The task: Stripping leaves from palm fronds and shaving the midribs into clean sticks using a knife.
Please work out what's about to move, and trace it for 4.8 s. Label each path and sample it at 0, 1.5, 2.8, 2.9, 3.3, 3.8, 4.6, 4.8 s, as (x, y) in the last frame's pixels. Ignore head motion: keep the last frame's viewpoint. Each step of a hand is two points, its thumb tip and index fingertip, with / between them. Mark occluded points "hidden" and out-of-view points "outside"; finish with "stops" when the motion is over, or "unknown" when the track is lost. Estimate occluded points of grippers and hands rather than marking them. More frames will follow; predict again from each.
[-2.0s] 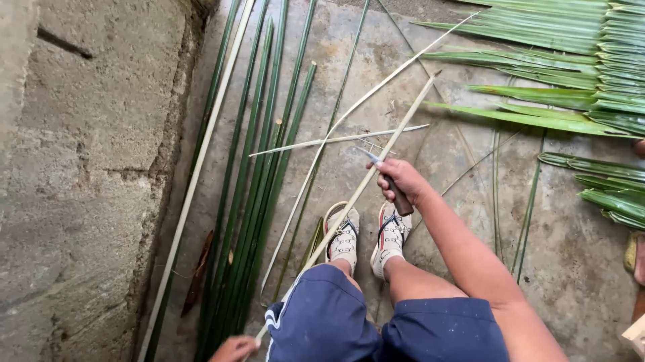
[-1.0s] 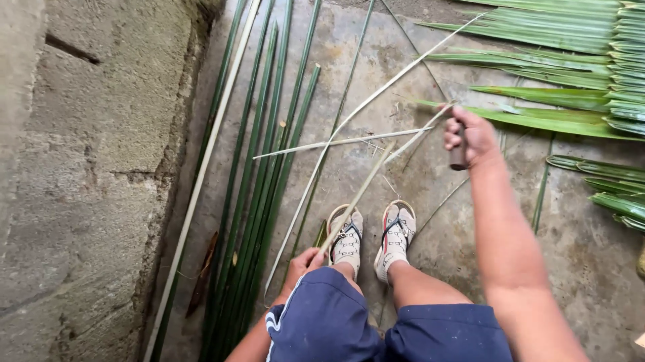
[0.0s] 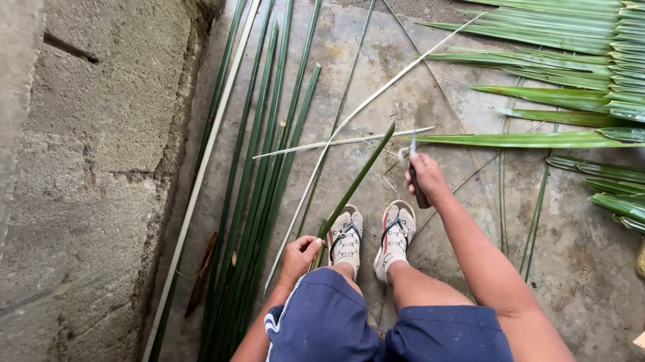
knife with dark wooden handle: (415, 169) (413, 126) (415, 127) (414, 127) (413, 128) (407, 139) (417, 138) (416, 135)
long green palm strip with pale underside: (345, 199) (361, 200) stops
left hand: (320, 243)/(321, 243) (328, 249)/(334, 260) stops
right hand: (414, 153)/(410, 165) (386, 137)/(400, 143) (387, 137)/(403, 143) (387, 137)/(403, 142) (386, 138)/(404, 144) (384, 155)/(404, 152) (390, 155)/(416, 153) (386, 149)/(413, 149)

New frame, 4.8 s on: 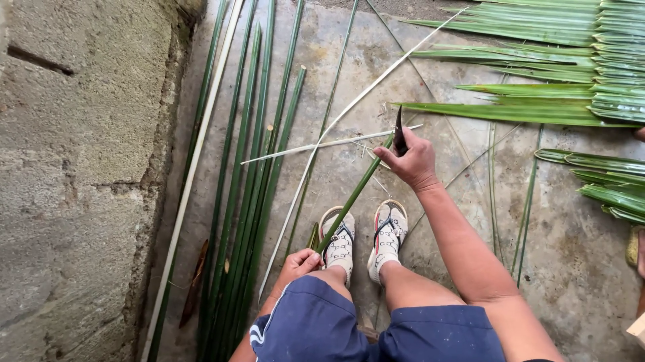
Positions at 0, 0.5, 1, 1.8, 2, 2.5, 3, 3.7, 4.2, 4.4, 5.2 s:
knife with dark wooden handle: (399, 135) (397, 134) (397, 140) (399, 139) (401, 136) (397, 138) (394, 138) (391, 140) (390, 140) (394, 142) (451, 130)
right hand: (370, 150)/(397, 149) (370, 146)/(395, 150) (373, 163)/(398, 155) (376, 143)/(391, 155) (378, 141)/(391, 153) (376, 143)/(395, 153) (378, 144)/(396, 153) (372, 152)/(393, 158) (376, 147)/(389, 164) (378, 150)/(393, 162) (472, 105)/(443, 134)

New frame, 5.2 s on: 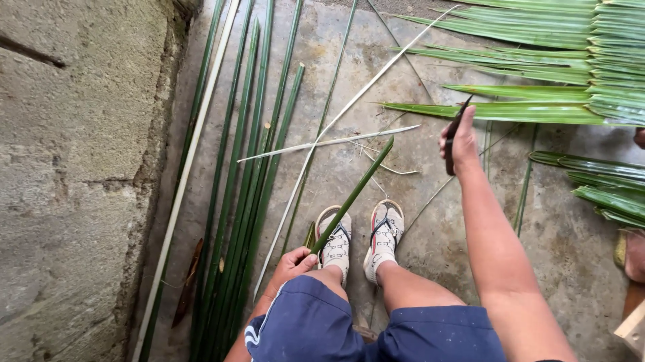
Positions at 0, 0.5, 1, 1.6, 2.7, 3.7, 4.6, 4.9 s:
knife with dark wooden handle: (453, 131) (400, 176) (397, 172) (404, 175) (387, 170) (371, 171) (424, 162) (420, 166)
long green palm strip with pale underside: (347, 203) (348, 204) (344, 198) (367, 163) (344, 224) (371, 163) (384, 165) (374, 170)
left hand: (317, 256)/(318, 262) (319, 254)/(320, 260) (365, 187)/(364, 173) (366, 164)/(372, 167) (377, 172)/(383, 178) (368, 173)/(372, 182) (381, 176)/(384, 185) (369, 170)/(381, 176)
right hand: (475, 106)/(445, 134) (399, 158)/(391, 153) (388, 156)/(389, 154) (390, 175)/(400, 168) (385, 169)/(397, 169) (375, 174)/(387, 177) (423, 175)/(427, 175) (415, 164)/(416, 177)

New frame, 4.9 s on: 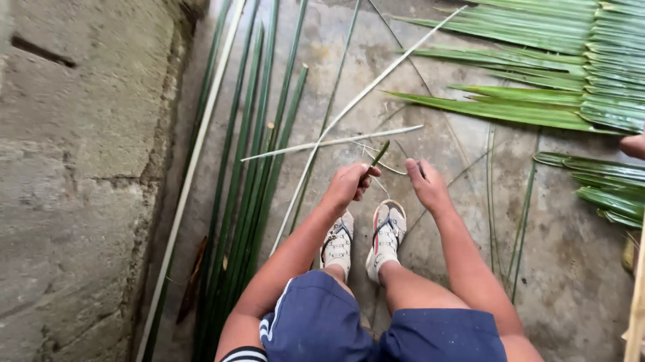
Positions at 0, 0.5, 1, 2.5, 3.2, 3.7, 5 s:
knife with dark wooden handle: (415, 164) (378, 177) (377, 179) (377, 181) (392, 165) (412, 161) (410, 149)
long green palm strip with pale underside: (370, 168) (370, 170) (370, 169) (330, 237) (330, 247) (350, 193) (348, 206)
left hand: (364, 168)/(376, 173) (366, 175)/(369, 182) (365, 177)/(371, 186) (362, 182)/(369, 190) (370, 194)/(372, 207) (358, 194)/(357, 182) (352, 191)/(354, 189)
right hand: (410, 161)/(411, 174) (380, 181)/(389, 191) (376, 179)/(386, 187) (375, 187)/(389, 183) (383, 169)/(379, 166) (406, 157)/(407, 170) (397, 145)/(400, 156)

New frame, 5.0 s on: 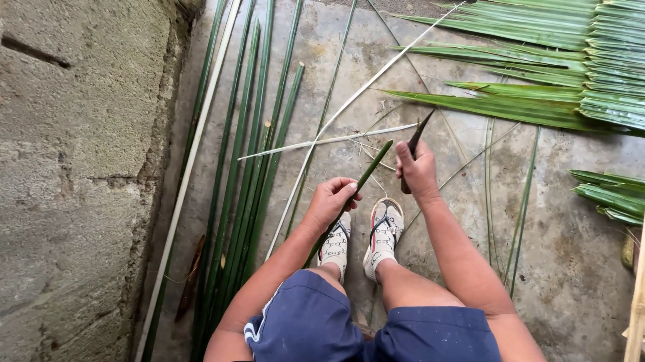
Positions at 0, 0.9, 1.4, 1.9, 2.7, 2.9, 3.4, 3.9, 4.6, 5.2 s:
knife with dark wooden handle: (413, 144) (403, 140) (403, 140) (401, 139) (401, 138) (400, 138) (397, 133) (387, 129) (392, 139) (392, 148)
long green palm strip with pale underside: (350, 201) (361, 193) (362, 193) (361, 192) (361, 194) (361, 194) (357, 189) (356, 185) (358, 191) (360, 194)
left hand: (354, 186)/(357, 184) (359, 184)/(361, 190) (360, 184)/(362, 190) (358, 184)/(361, 189) (358, 187)/(360, 193) (358, 188)/(360, 194) (354, 185)/(356, 189) (349, 184)/(351, 190) (354, 186)/(354, 192) (358, 199)/(358, 202)
right hand: (400, 140)/(403, 151) (380, 142)/(390, 143) (381, 140)/(389, 145) (379, 139)/(386, 145) (378, 143)/(388, 151) (381, 144)/(392, 154) (370, 151)/(392, 143) (371, 142)/(388, 147) (366, 156)/(382, 153) (374, 147)/(382, 170)

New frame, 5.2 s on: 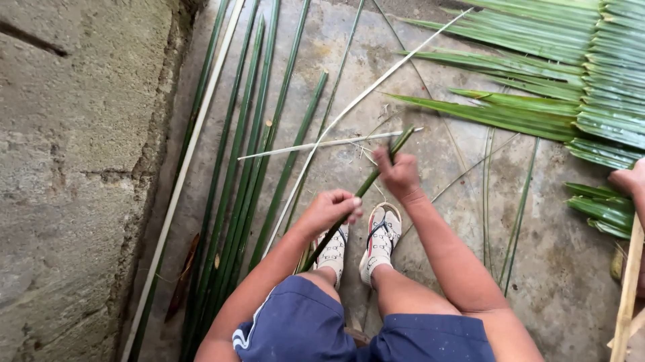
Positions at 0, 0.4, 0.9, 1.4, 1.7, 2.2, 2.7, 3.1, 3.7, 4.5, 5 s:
knife with dark wooden handle: (391, 151) (414, 130) (398, 150) (379, 178) (369, 183) (389, 166) (425, 141) (398, 160) (382, 169) (412, 155) (466, 136)
long green palm strip with pale underside: (358, 196) (370, 185) (385, 167) (394, 167) (397, 156) (414, 136) (433, 135) (422, 137) (421, 128) (438, 131) (463, 140)
left hand: (356, 201)/(356, 204) (345, 211)/(350, 221) (342, 218)/(349, 226) (350, 218)/(353, 232) (356, 209)/(357, 219) (355, 204)/(357, 218) (350, 213)/(351, 226) (352, 209)/(353, 222) (355, 201)/(354, 219) (355, 216)/(351, 232) (348, 222)/(346, 232)
right hand: (373, 149)/(380, 173) (390, 135)/(409, 155) (376, 153)/(384, 168) (357, 194)/(375, 194) (352, 193)/(361, 198) (365, 171)/(379, 169) (404, 140)/(407, 150) (373, 161)/(380, 169) (361, 179)/(374, 184) (381, 161)/(394, 172) (446, 127)/(444, 141)

